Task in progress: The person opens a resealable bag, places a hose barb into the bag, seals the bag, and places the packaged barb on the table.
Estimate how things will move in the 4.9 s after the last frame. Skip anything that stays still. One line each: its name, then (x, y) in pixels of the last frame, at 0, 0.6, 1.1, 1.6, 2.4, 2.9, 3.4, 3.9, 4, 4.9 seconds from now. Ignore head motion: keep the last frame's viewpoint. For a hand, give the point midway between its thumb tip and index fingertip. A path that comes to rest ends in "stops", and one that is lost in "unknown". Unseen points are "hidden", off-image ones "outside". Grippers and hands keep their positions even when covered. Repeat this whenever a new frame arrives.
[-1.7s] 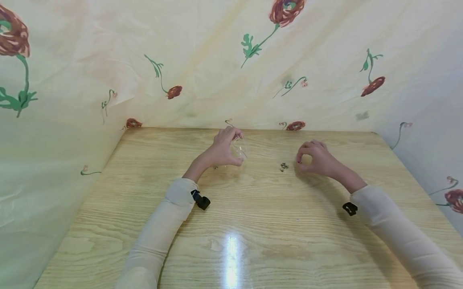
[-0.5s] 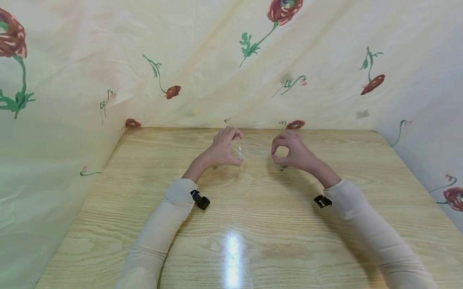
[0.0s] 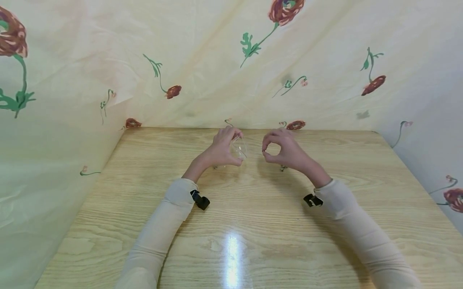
small metal hose barb: (263, 152) (256, 145) (251, 141) (247, 139) (244, 141) hidden hidden hidden hidden hidden
right hand: (272, 152) (265, 147) (260, 142) (256, 141) (252, 143) (250, 143) (250, 142) (253, 142) (254, 142) (275, 150)

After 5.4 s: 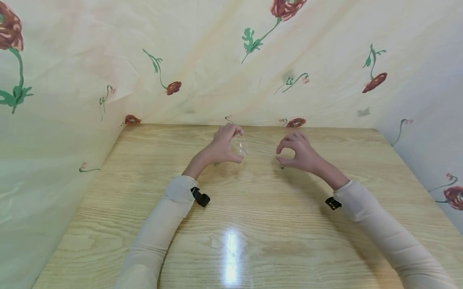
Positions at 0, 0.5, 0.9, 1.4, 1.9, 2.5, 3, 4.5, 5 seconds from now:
right hand: (286, 156) (292, 164) (290, 168) stops

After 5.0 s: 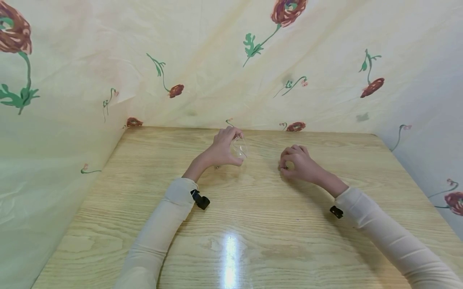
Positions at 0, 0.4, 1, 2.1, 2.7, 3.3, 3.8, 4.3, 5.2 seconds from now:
small metal hose barb: (280, 168) (280, 164) (279, 159) (270, 144) (259, 142) (250, 142) (245, 144) hidden hidden
right hand: (289, 170) (288, 166) (288, 161) (279, 146) (267, 144) (259, 143) (254, 146) (251, 146) (260, 147)

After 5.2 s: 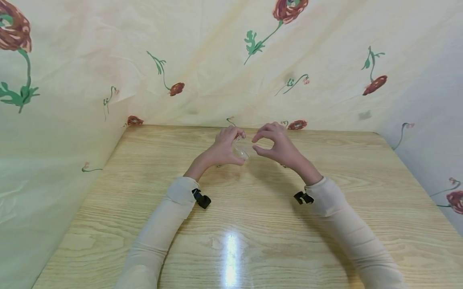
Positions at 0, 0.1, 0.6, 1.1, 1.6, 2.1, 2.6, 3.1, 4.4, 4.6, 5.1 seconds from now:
small metal hose barb: hidden hidden hidden hidden hidden (287, 165) (287, 165) (287, 165) (286, 164) (286, 162) (280, 158)
right hand: (261, 146) (263, 147) (277, 152) (290, 158) (296, 163) (297, 166) (296, 168) (296, 168) (296, 165) (295, 163) (289, 160)

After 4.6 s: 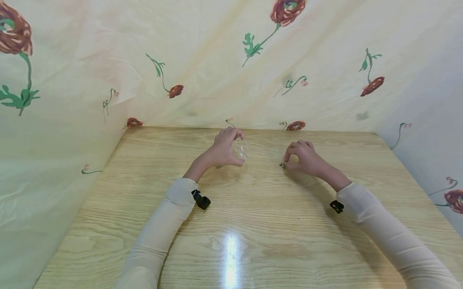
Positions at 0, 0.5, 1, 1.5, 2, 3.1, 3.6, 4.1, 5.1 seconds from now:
small metal hose barb: (284, 163) (278, 159) (272, 156) (267, 153) (262, 150) (247, 147) hidden hidden hidden
right hand: (294, 164) (287, 160) (281, 157) (276, 154) (271, 151) (256, 148) (254, 149) (257, 150) (283, 155)

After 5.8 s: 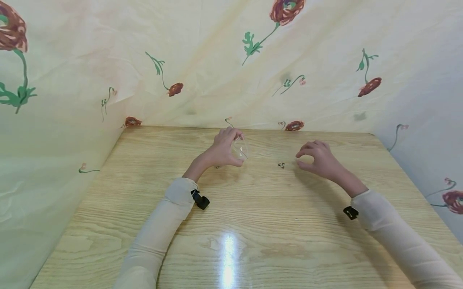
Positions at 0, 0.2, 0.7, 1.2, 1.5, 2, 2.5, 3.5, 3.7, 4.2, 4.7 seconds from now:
small metal hose barb: hidden (299, 163) (299, 163) (299, 163) (299, 163) (299, 164) (299, 163) (297, 163) (297, 161) (290, 157) (279, 155)
right hand: (305, 161) (309, 162) (310, 164) (307, 164) (307, 164) (307, 165) (308, 165) (307, 164) (307, 162) (299, 157) (288, 156)

